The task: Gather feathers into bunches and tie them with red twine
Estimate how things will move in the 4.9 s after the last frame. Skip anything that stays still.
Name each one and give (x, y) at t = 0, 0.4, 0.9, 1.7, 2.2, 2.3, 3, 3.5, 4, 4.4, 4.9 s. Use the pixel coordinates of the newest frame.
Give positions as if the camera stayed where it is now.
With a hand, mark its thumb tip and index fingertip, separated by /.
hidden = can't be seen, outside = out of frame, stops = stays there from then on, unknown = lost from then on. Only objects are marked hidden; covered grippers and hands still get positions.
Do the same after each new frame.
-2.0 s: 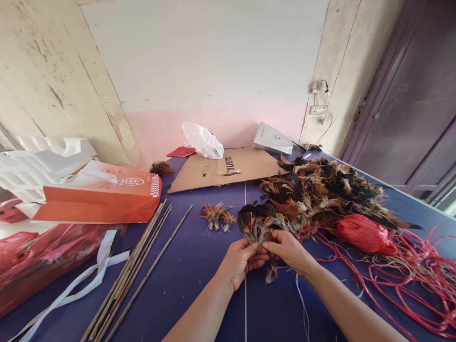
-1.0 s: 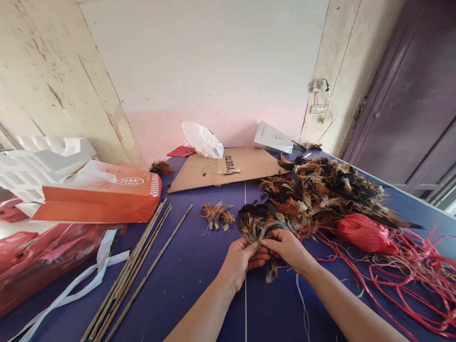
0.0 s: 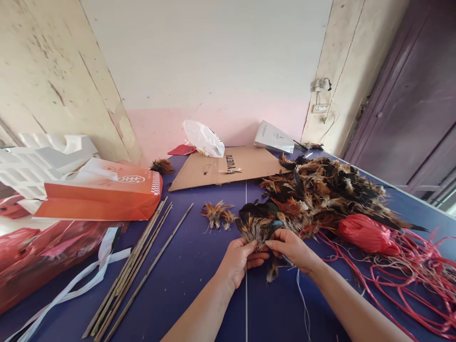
bunch of dark brown feathers: (256, 231) (260, 230) (259, 226) (267, 229) (270, 227) (270, 227) (253, 221) (252, 228) (256, 224) (256, 221) (263, 221)
left hand: (259, 240)/(261, 242) (265, 244)/(267, 247) (265, 244)/(265, 247) (265, 247)/(267, 257) (268, 249)/(273, 254) (268, 250)/(273, 256) (261, 240)/(264, 242) (256, 238)/(260, 237) (261, 239)/(265, 243) (262, 240)/(265, 243) (269, 245)/(273, 247)
right hand: (266, 241)/(271, 246) (268, 243)/(272, 248) (264, 240)/(265, 242) (262, 247)/(262, 252) (264, 243)/(267, 244) (265, 245)/(267, 245) (264, 240)/(265, 232) (259, 250)/(262, 240) (263, 248)/(267, 239) (263, 246)/(264, 239) (266, 240)/(270, 241)

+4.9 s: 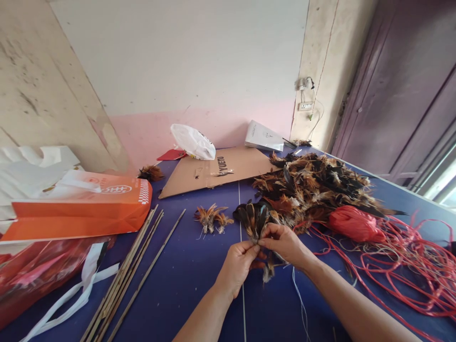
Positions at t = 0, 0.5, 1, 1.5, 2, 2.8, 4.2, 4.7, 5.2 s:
bunch of dark brown feathers: (255, 222) (265, 225) (260, 227) (242, 219) (241, 221) (254, 230) (257, 228) (271, 228) (260, 223)
small fluffy gray-brown feather: (268, 273) (268, 273) (268, 273) (268, 273) (268, 263) (261, 237) hidden hidden hidden
left hand: (262, 246)/(267, 247) (261, 245)/(265, 253) (262, 248)/(269, 253) (252, 239)/(256, 241) (251, 239)/(255, 241) (259, 245)/(262, 246) (262, 245)/(267, 248) (269, 251)/(272, 265) (258, 243)/(264, 246)
right hand: (259, 241)/(264, 241) (258, 242)/(260, 243) (257, 244)/(256, 245) (273, 247)/(270, 250) (266, 274)/(267, 282) (267, 245)/(263, 246) (265, 251)/(264, 232) (268, 245)/(268, 242) (286, 234)/(283, 229)

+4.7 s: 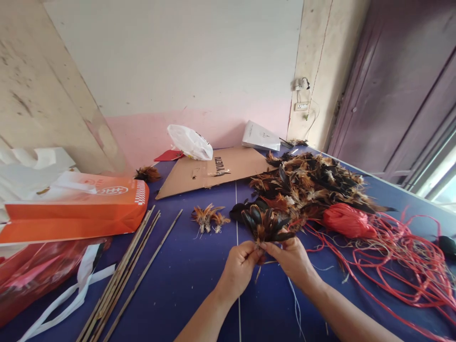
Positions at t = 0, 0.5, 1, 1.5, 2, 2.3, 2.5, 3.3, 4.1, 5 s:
bunch of dark brown feathers: (265, 226) (255, 221) (235, 214) (236, 215) (237, 216) (265, 231) (272, 239) (261, 233) (266, 238) (256, 224)
thin white string: (294, 294) (294, 294) (294, 294) (292, 284) (294, 265) (282, 277) (280, 296) (271, 301) stops
left hand: (263, 248)/(266, 262) (252, 241)/(258, 244) (243, 233)/(247, 231) (245, 234)/(249, 232) (249, 236)/(253, 234) (268, 257)/(275, 264) (268, 264)/(273, 273) (265, 253)/(269, 260) (262, 264)/(264, 275) (255, 240)/(256, 245)
right hand: (262, 242)/(262, 240) (280, 231)/(277, 227) (300, 253)/(297, 258) (313, 254)/(308, 258) (298, 234)/(302, 236) (281, 250)/(284, 252) (302, 224)/(304, 226) (279, 247)/(276, 243) (273, 259)/(277, 268) (264, 250)/(258, 256)

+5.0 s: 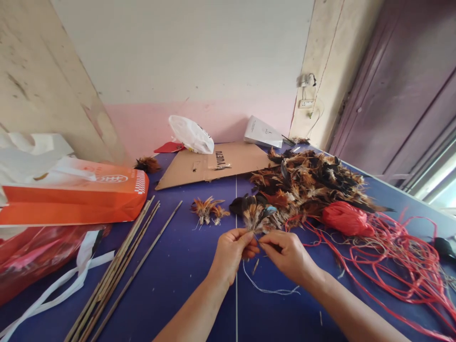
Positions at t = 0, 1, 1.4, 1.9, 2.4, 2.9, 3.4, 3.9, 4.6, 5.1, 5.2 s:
bunch of dark brown feathers: (256, 218) (262, 218) (268, 229) (264, 221) (266, 225) (267, 228) (265, 232) (265, 230) (257, 235) stops
left hand: (256, 233)/(256, 237) (258, 235)/(258, 241) (260, 256)/(262, 267) (257, 237)/(258, 241) (259, 241)/(261, 244) (263, 247)/(261, 254) (258, 239)/(261, 241) (259, 241)/(261, 245) (260, 246)/(259, 251) (263, 252)/(260, 254) (261, 251)/(259, 252)
right hand: (264, 243)/(258, 248) (263, 241)/(261, 249) (267, 252)/(267, 259) (262, 240)/(261, 243) (261, 239)/(263, 244) (264, 233)/(267, 240) (262, 238)/(264, 245) (262, 236)/(263, 244) (265, 247)/(264, 249) (261, 241)/(257, 244) (265, 244)/(258, 241)

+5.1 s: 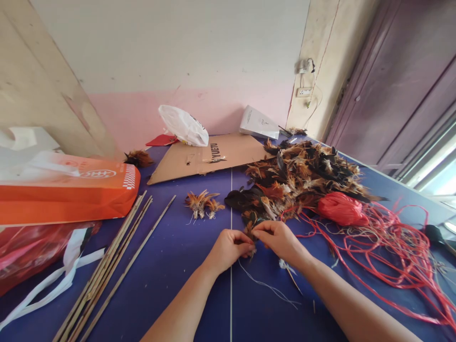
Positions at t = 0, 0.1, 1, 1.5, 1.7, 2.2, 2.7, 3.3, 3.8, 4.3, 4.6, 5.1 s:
bunch of dark brown feathers: (252, 228) (251, 227) (254, 228) (254, 227) (254, 227) (254, 229) (252, 230) (248, 229) (230, 207) (206, 203) stops
left hand: (258, 246)/(255, 248) (256, 244)/(253, 246) (253, 245)/(250, 242) (251, 248)/(254, 247) (249, 241)/(254, 244) (245, 239)/(250, 242) (239, 238)/(242, 240) (241, 238)/(240, 240) (236, 226)/(231, 226) (207, 208)/(207, 206) (238, 219)/(241, 219) (244, 230)/(248, 234)
right hand: (255, 234)/(252, 238) (260, 237)/(253, 234) (258, 249)/(255, 252) (257, 246)/(247, 243) (256, 243)/(247, 241) (254, 242)/(249, 243) (261, 239)/(260, 238) (261, 239)/(259, 242) (257, 238)/(251, 236) (276, 218)/(272, 218) (292, 229)/(291, 234) (275, 215)/(275, 217)

